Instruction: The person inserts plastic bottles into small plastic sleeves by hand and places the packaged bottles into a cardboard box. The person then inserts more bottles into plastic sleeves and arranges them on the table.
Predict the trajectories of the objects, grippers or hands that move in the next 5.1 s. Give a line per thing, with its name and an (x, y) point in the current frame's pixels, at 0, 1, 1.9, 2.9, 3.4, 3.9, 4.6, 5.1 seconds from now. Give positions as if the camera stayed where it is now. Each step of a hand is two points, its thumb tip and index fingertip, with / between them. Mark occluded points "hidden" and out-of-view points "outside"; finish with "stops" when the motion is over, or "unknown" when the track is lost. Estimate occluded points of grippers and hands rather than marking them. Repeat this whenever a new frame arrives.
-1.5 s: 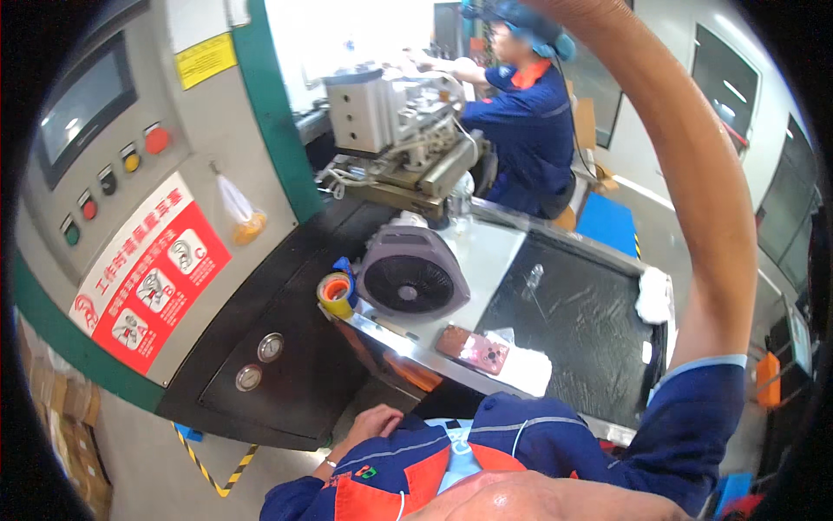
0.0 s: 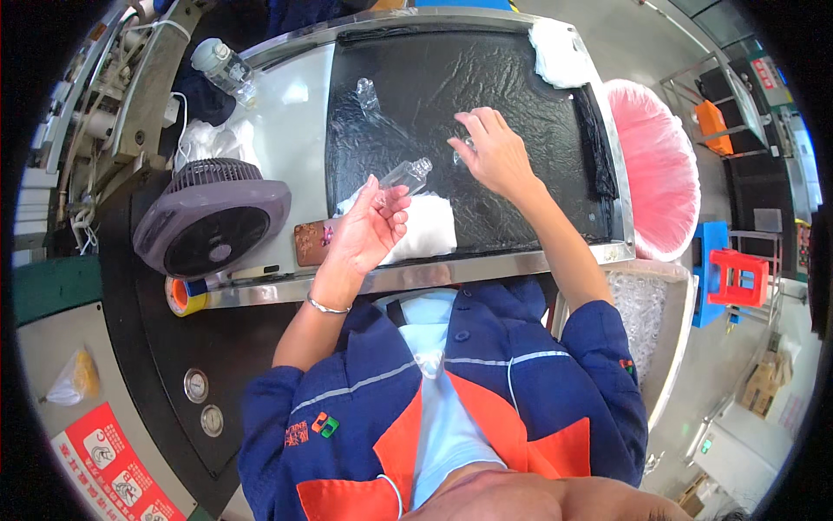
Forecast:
clear plastic bottle: (404, 177) (432, 215) (439, 207) (439, 228) (432, 144) stops
clear plastic bottle: (462, 152) (464, 153) (464, 153) (464, 153) (463, 149) (463, 188) (451, 213) (493, 205)
left hand: (368, 176)/(402, 192) (413, 229)/(413, 208) (436, 216)/(441, 188) (428, 241)/(430, 223) (430, 163)/(423, 137) (433, 174)/(437, 181) (439, 231)/(438, 211) (437, 237)/(423, 219)
right hand: (460, 144)/(461, 127) (453, 220)/(452, 206) (453, 212)/(460, 201) (466, 218)/(467, 208) (474, 149)/(475, 128) (483, 196)/(486, 180) (473, 217)/(474, 204) (491, 211)/(489, 193)

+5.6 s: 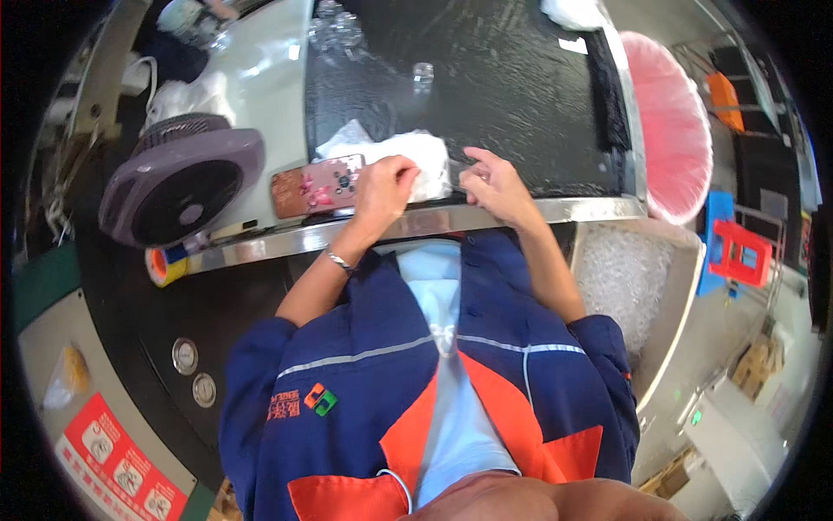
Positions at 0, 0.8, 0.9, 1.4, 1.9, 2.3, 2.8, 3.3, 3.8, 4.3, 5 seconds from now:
clear plastic bottle: (423, 78) (423, 78) (423, 78) (423, 78) (423, 78) (433, 76) (423, 178) (506, 146) (531, 152) (554, 158) (554, 158)
clear plastic bottle: (462, 176) (447, 158) (457, 193) (448, 187) (557, 157) (578, 167) stops
clear plastic bottle: hidden hidden hidden hidden hidden hidden hidden hidden (331, 31) (431, 118) (429, 209)
clear plastic bottle: hidden hidden hidden hidden hidden hidden hidden hidden hidden (428, 88) (406, 112)
small plastic sleeve: hidden (395, 176) (425, 186) (441, 179) (553, 149) (577, 162) stops
small plastic sleeve: hidden hidden hidden hidden hidden hidden (410, 177) (503, 140) (528, 145) (553, 151) (553, 151)
left hand: (415, 171)/(412, 170) (397, 173)/(397, 176) (412, 179)/(412, 179) (446, 209)/(449, 206) (403, 180)/(396, 171) (395, 170)/(392, 169) (400, 177)/(403, 175) (432, 189)/(430, 173) (402, 180)/(399, 177) (394, 169)/(396, 170) (412, 203)/(414, 201)
right hand: (461, 176)/(466, 153) (441, 165)/(443, 135) (451, 183)/(430, 166) (442, 175)/(430, 157) (536, 157)/(540, 140) (423, 80)/(436, 56) (433, 166)/(411, 165) (499, 156)/(494, 139) (336, 45)/(327, 6) (440, 125)/(438, 101) (437, 204)/(421, 188)

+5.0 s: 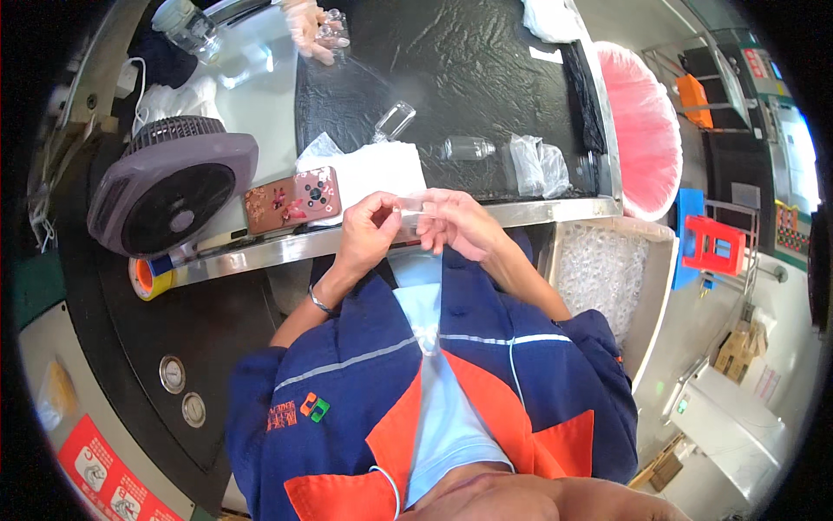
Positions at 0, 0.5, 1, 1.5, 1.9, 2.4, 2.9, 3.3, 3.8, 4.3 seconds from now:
clear plastic bottle: (419, 215) (430, 210) (512, 169) (512, 169) (512, 169) (512, 169) hidden hidden hidden hidden
clear plastic bottle: (466, 148) (466, 148) (462, 153) (416, 198) (426, 191) (413, 198) (510, 169) stops
clear plastic bottle: (394, 121) (394, 121) (394, 121) (394, 121) (394, 121) (394, 121) (398, 121) (418, 114) (407, 186) (419, 196)
small plastic sleeve: (405, 210) (417, 206) (465, 181) (508, 160) (508, 160) (508, 160) hidden hidden hidden hidden
left hand: (401, 210)/(403, 208) (445, 239)/(449, 236) (390, 185)/(381, 180) (393, 192)/(396, 193) (395, 193)/(395, 193) (438, 234)/(443, 231) (385, 188)/(377, 184) (372, 179)/(371, 181) (376, 189)/(376, 188) (417, 216)/(419, 215)
right hand: (427, 209)/(411, 195) (433, 199)/(418, 180) (467, 166)/(473, 139) (417, 188)/(399, 186) (429, 184)/(418, 178) (419, 193)/(400, 187) (419, 149)/(416, 135) (417, 132)/(409, 114) (419, 178)/(393, 176) (425, 191)/(406, 171)

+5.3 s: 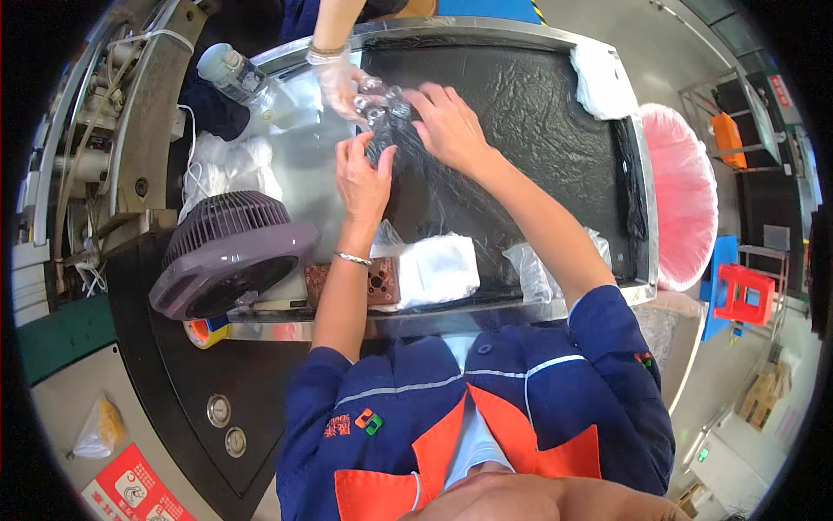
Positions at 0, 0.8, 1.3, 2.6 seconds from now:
clear plastic bottle: (401, 107) (497, 248) (481, 284) (527, 271)
left hand: (389, 149)/(371, 136) (439, 268)/(434, 265) (439, 275)/(439, 275) (405, 131)/(389, 122)
right hand: (421, 126)/(413, 99) (487, 257)/(490, 236) (478, 282)/(472, 275) (451, 165)/(450, 155)

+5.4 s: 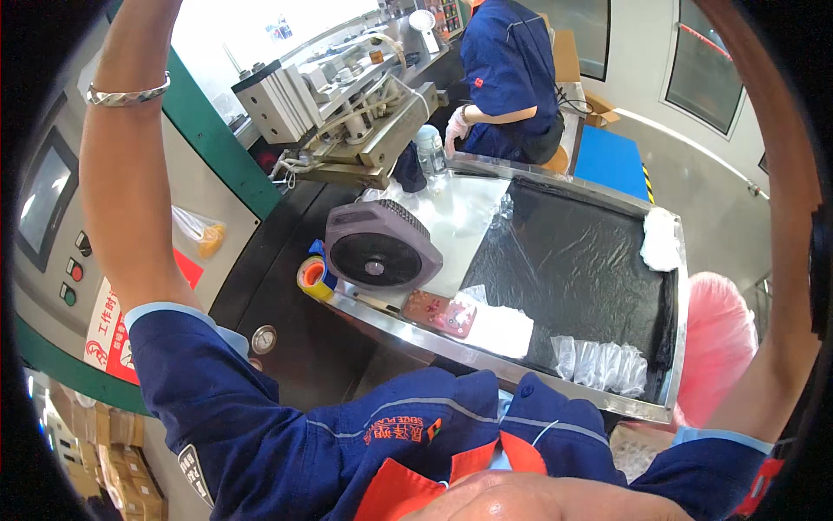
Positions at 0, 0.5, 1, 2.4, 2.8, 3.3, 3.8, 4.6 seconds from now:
clear plastic bottle: hidden hidden hidden hidden (562, 331) (587, 355) (537, 354) (570, 354)

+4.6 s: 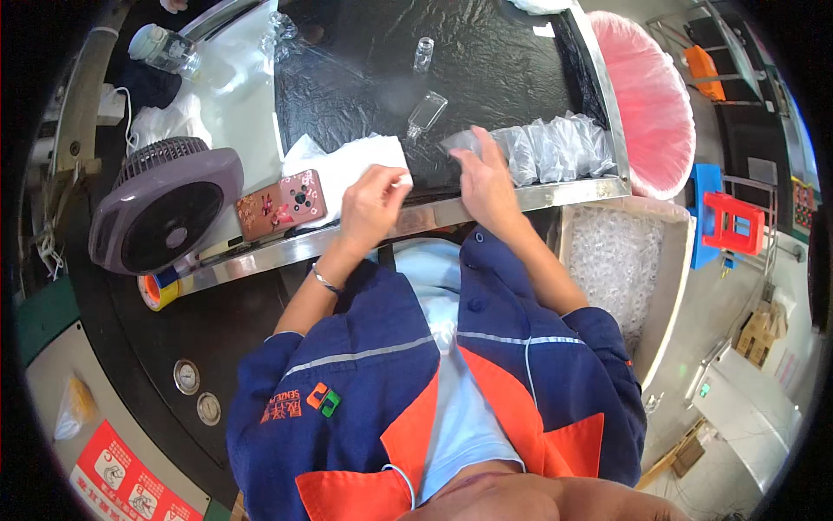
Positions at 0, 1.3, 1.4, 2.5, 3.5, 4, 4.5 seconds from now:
clear plastic bottle: (469, 150) (517, 153) (517, 153) hidden hidden hidden hidden
clear plastic bottle: (423, 55) (423, 55) (423, 55) (420, 172) (470, 145) (483, 141) (483, 141)
left hand: (409, 189)/(404, 177) (373, 182)/(366, 185) (373, 182)/(366, 185) (399, 190)/(398, 189) (272, 12)/(260, 13) unknown
right hand: (464, 167)/(453, 154) (513, 71)/(527, 35) (490, 69)/(501, 31) (418, 173)/(415, 158) (466, 172)/(464, 152) (464, 171)/(470, 148) (468, 165)/(479, 146)

